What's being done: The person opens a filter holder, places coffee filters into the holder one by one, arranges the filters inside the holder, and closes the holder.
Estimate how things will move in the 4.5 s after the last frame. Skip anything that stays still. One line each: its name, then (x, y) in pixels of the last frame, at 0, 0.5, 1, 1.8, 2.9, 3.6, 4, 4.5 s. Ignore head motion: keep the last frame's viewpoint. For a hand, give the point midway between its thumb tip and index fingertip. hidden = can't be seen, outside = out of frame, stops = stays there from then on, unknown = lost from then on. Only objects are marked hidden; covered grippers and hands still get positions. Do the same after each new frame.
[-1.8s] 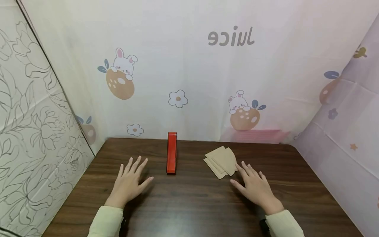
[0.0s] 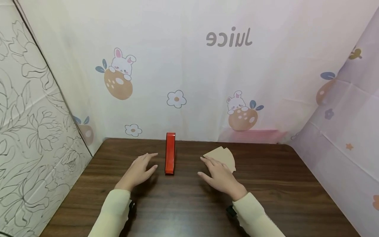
left hand: (162, 161) (164, 156) (166, 152) (167, 145) (173, 145) (173, 146) (174, 146) (175, 149)
right hand: (205, 166) (191, 168) (184, 166) (176, 161) (174, 160) (174, 161) (176, 161) (177, 164)

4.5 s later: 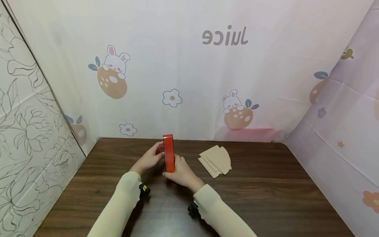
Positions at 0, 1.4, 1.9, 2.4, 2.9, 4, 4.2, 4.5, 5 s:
orange filter holder with translucent hinged lid: (169, 155) (174, 164) (177, 168) (179, 173) (181, 179) (183, 182) (183, 183) (184, 184) (184, 186)
left hand: (170, 148) (174, 158) (175, 163) (176, 171) (177, 176) (178, 183) (178, 184) stops
right hand: (173, 164) (178, 176) (183, 183) (189, 186) (195, 191) (198, 189) (198, 190) stops

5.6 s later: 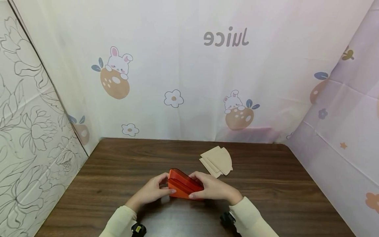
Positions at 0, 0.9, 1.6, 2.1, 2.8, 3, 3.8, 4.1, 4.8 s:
right hand: (193, 189) (177, 177) (176, 177) (181, 176) (195, 175) (200, 175) (217, 177) (222, 178) (231, 181)

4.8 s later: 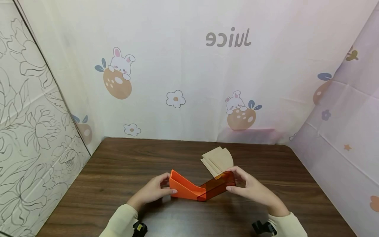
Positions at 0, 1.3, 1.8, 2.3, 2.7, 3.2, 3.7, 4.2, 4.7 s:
right hand: (232, 182) (236, 178) (238, 167) (237, 162) stops

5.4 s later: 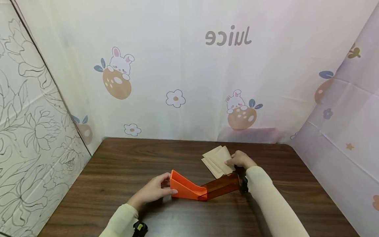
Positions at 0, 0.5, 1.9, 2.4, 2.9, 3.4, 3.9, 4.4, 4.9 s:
brown paper coffee filter: (223, 159) (223, 159) (224, 159) (225, 158) (224, 158) (222, 156) (220, 154) (216, 152) (212, 152)
right hand: (235, 161) (234, 162) (239, 162) (238, 158) (238, 156) (237, 155) (236, 153) (232, 150) (229, 150)

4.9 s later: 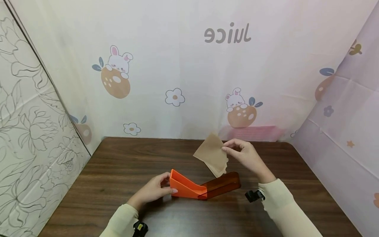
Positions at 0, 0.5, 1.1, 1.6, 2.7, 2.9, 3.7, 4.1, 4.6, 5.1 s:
brown paper coffee filter: (211, 151) (206, 156) (198, 164) (195, 171) (190, 180) (190, 180) (187, 182) stops
right hand: (229, 149) (224, 153) (216, 162) (210, 167) (201, 177) (200, 178) (198, 182) (197, 183) (195, 182) (198, 175)

